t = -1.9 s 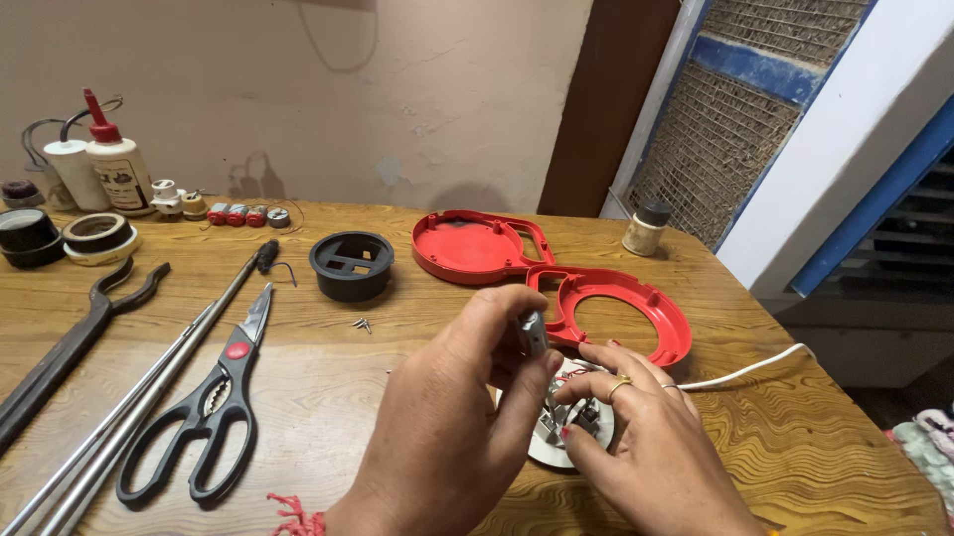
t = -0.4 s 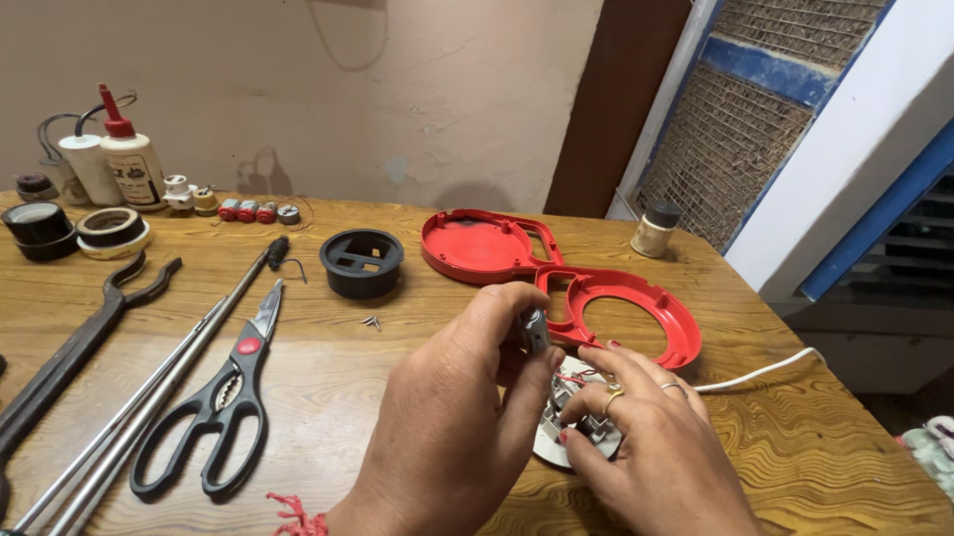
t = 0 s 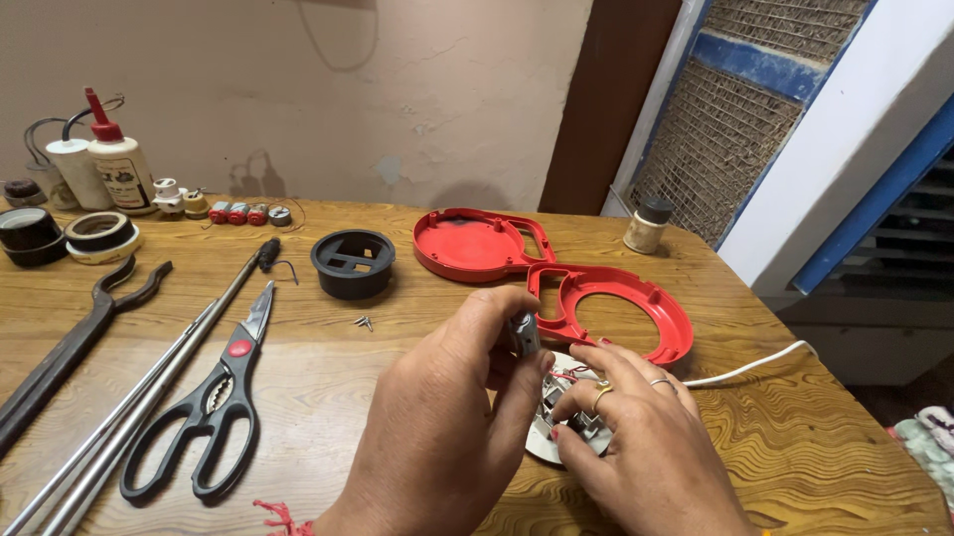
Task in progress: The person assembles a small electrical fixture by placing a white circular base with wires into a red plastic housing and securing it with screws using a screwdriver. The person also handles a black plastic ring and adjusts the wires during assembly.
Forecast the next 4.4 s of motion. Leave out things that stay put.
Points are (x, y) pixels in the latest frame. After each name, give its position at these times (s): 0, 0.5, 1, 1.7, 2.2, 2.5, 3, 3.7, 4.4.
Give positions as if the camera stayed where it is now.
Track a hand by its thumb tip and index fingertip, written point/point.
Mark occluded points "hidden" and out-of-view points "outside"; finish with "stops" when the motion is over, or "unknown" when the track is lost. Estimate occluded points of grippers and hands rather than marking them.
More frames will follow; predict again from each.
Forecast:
teal-handled tester screwdriver: (528, 341) (530, 342) (524, 333) (526, 333) (534, 337) (533, 337) (572, 359) (552, 351) (540, 337)
white circular socket base with wires and cord: (568, 409) (569, 410) (571, 408) (569, 409) (572, 408) (572, 410) (588, 430) (580, 423) (569, 410)
left hand: (536, 366)/(521, 308) (540, 364)/(528, 307) (540, 348)/(524, 299) (542, 350)/(525, 299) (546, 357)/(530, 304) (547, 357)/(531, 302) (581, 377)/(573, 326) (566, 368)/(558, 318) (554, 359)/(538, 305)
right hand: (562, 436)/(572, 424) (564, 436)/(572, 426) (562, 435)/(571, 426) (561, 437)/(568, 425) (560, 434)/(570, 427) (559, 435)/(568, 426) (560, 443)/(555, 399) (559, 435)/(563, 420) (561, 436)/(570, 428)

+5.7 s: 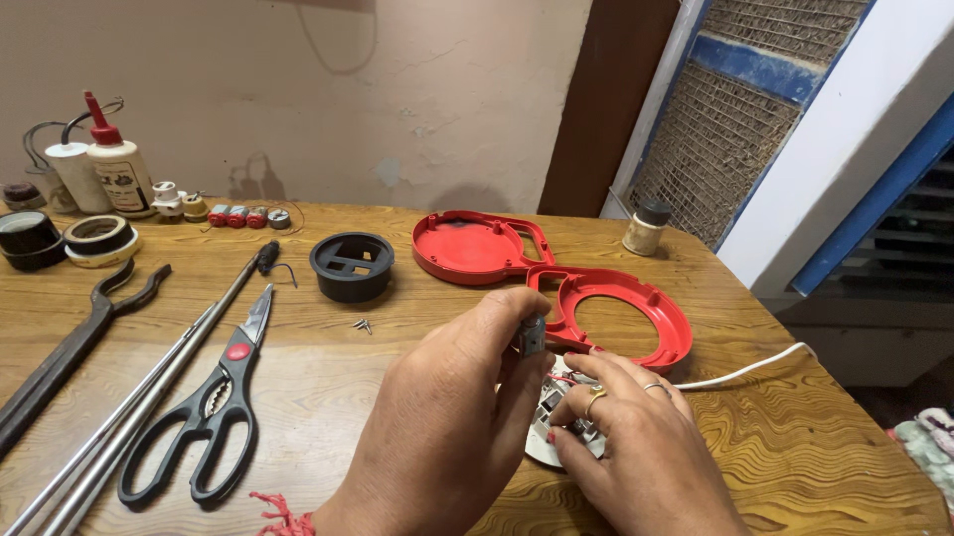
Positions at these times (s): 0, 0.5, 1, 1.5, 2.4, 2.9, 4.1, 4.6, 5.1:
teal-handled tester screwdriver: (532, 339) (533, 340) (534, 339) (557, 347) (515, 325) (518, 334) (469, 338) (474, 326) (482, 340)
left hand: (536, 364)/(533, 303) (538, 366)/(533, 304) (545, 363)/(538, 311) (558, 360)/(558, 318) (528, 338)/(526, 290) (530, 350)/(530, 298) (455, 311)/(436, 289) (460, 304)/(450, 273) (472, 318)/(464, 283)

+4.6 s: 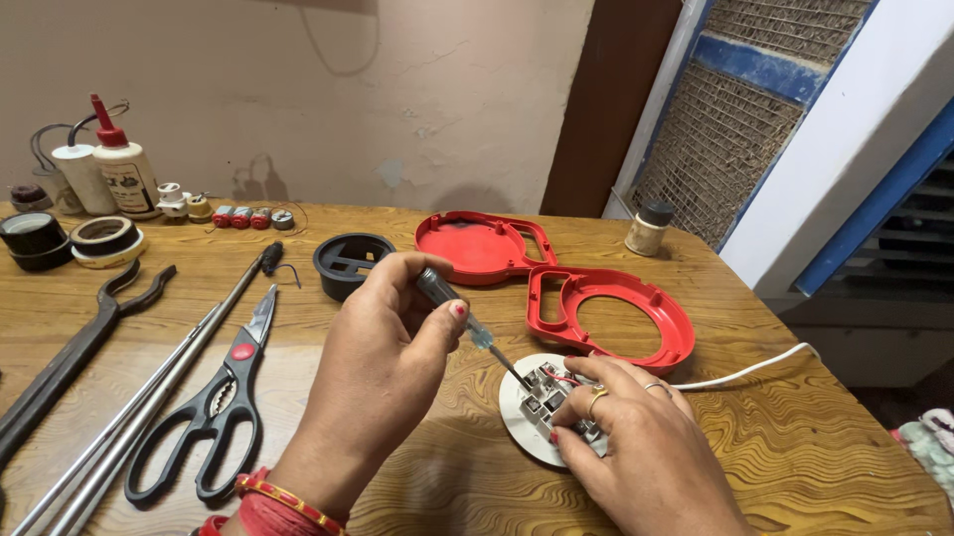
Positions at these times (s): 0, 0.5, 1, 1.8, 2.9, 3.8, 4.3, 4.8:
teal-handled tester screwdriver: (474, 328) (482, 341) (469, 339) (485, 336) (521, 336) (530, 339) (528, 336) (555, 335)
white circular socket base with wires and cord: (555, 411) (555, 411) (555, 410) (553, 410) (562, 412) (569, 412) (568, 411) (579, 413)
left hand: (460, 305)/(450, 275) (472, 319)/(464, 284) (452, 316)/(433, 293) (476, 321)/(462, 286) (538, 351)/(528, 300) (546, 352)/(539, 298) (538, 356)/(531, 293) (551, 364)/(550, 298)
right hand: (561, 437)/(572, 433) (562, 438)/(572, 434) (564, 438)/(572, 434) (561, 440)/(572, 427) (548, 448)/(574, 411) (558, 450)/(587, 364) (554, 455)/(582, 362) (554, 453)/(579, 366)

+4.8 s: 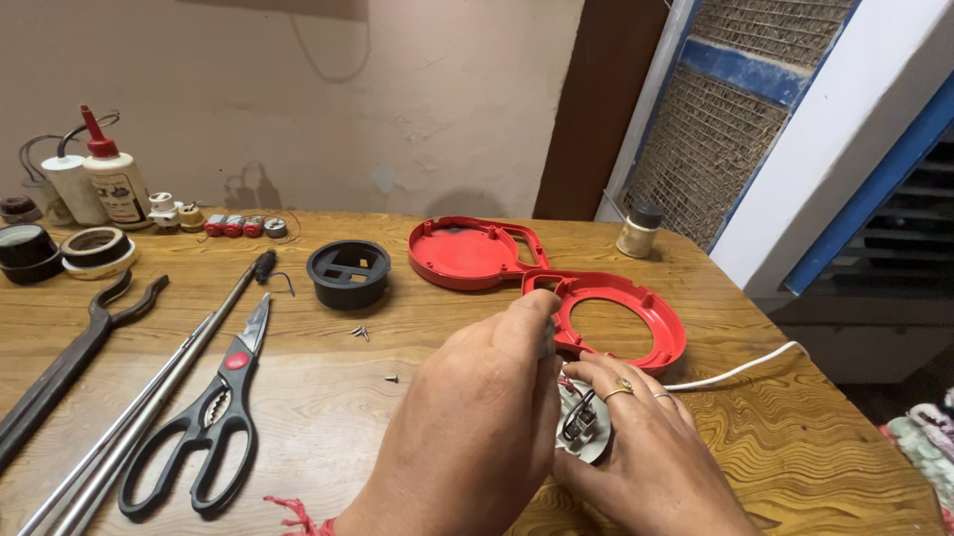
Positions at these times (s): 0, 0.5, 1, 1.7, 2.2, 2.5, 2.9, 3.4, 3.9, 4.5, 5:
teal-handled tester screwdriver: (549, 339) (513, 333) (507, 331) (513, 331) (514, 334) (509, 328) (501, 326) (495, 325) (505, 328) (508, 332) (510, 333)
white circular socket base with wires and cord: (574, 417) (558, 414) (557, 416) (560, 415) (559, 416) (559, 416) (553, 412) (551, 414) (554, 414) stops
left hand: (545, 369)/(543, 303) (523, 359)/(515, 285) (517, 353)/(508, 285) (523, 353)/(515, 285) (524, 355)/(516, 289) (520, 341)/(510, 283) (509, 337)/(499, 282) (506, 350)/(493, 283) (515, 340)/(505, 284) (517, 347)/(505, 291) (527, 350)/(507, 287)
right hand: (549, 457)/(573, 370) (546, 457)/(574, 369) (535, 458)/(550, 379) (535, 460)/(543, 397) (533, 467)/(539, 398) (534, 466)/(538, 399) (535, 460)/(539, 401) (534, 458)/(541, 407) (533, 459)/(541, 403) (535, 456)/(539, 402) (547, 464)/(555, 387)

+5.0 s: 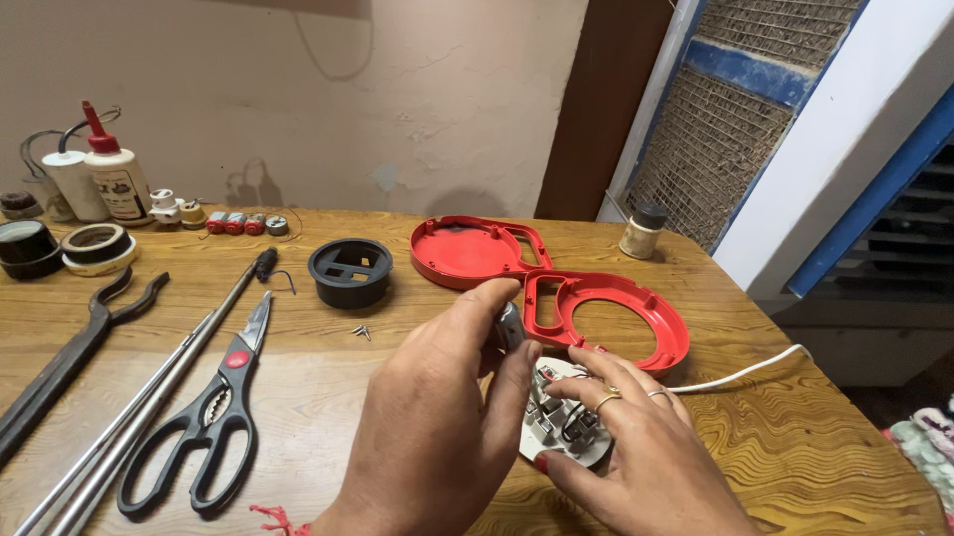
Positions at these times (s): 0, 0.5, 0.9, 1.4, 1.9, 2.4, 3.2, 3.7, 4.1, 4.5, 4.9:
teal-handled tester screwdriver: (511, 333) (534, 343) (565, 348) (545, 348) (528, 342) (394, 279) (508, 345) (523, 340) (556, 333) (485, 315) (441, 324)
white circular socket base with wires and cord: (560, 415) (569, 416) (582, 422) (574, 421) (564, 411) (551, 414) (565, 412) stops
left hand: (528, 350)/(508, 287) (549, 361)/(533, 303) (570, 367)/(556, 308) (558, 372)/(540, 303) (541, 359)/(525, 299) (380, 265)/(351, 229) (532, 351)/(512, 303) (541, 358)/(525, 298) (569, 352)/(553, 286) (480, 291)/(457, 252) (463, 325)/(439, 301)
right hand: (548, 464)/(556, 387) (560, 462)/(572, 386) (562, 463)/(570, 379) (553, 462)/(569, 371) (539, 450)/(558, 357) (540, 421)/(550, 337) (649, 353)/(638, 339) (654, 353)/(644, 339) (652, 351)/(646, 342) (645, 355)/(643, 343) (642, 362)/(646, 338)

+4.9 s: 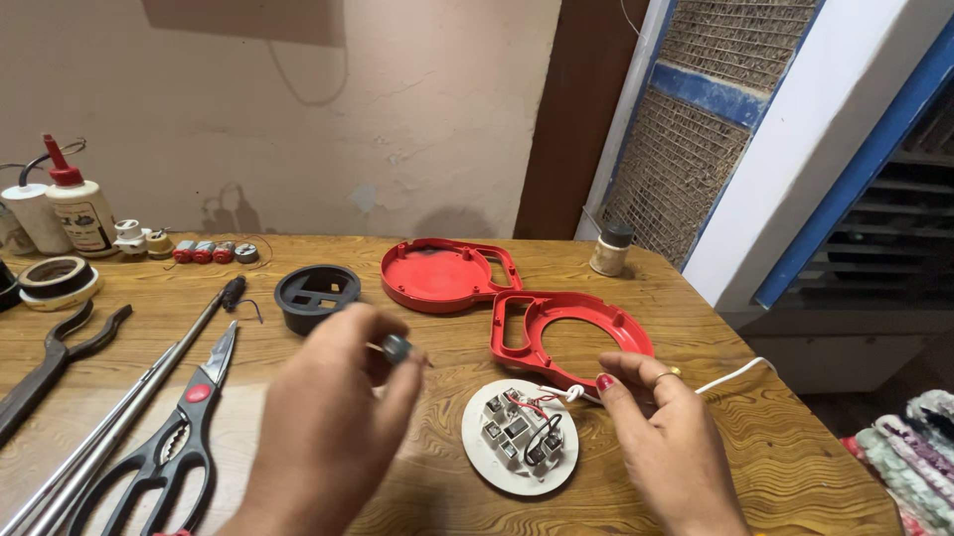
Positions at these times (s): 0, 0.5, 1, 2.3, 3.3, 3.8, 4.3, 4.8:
teal-handled tester screwdriver: (400, 351) (454, 387) (547, 461) stops
white circular socket base with wires and cord: (519, 436) (519, 436) (519, 436) (526, 442) (692, 481) (707, 481) (725, 471) (725, 471)
left hand: (419, 354)/(395, 329) (445, 456)/(452, 426) (439, 442)/(437, 423) (474, 421)/(457, 405) (634, 464)/(614, 443) (637, 450)/(617, 421) (480, 365)/(458, 342) (411, 415)/(399, 396)
right hand: (605, 381)/(609, 356) (607, 384)/(609, 368) (611, 389)/(607, 366) (587, 444)/(582, 457) (753, 475)/(743, 504) (776, 474)/(777, 500) (725, 390)/(745, 362) (556, 377)/(583, 339)

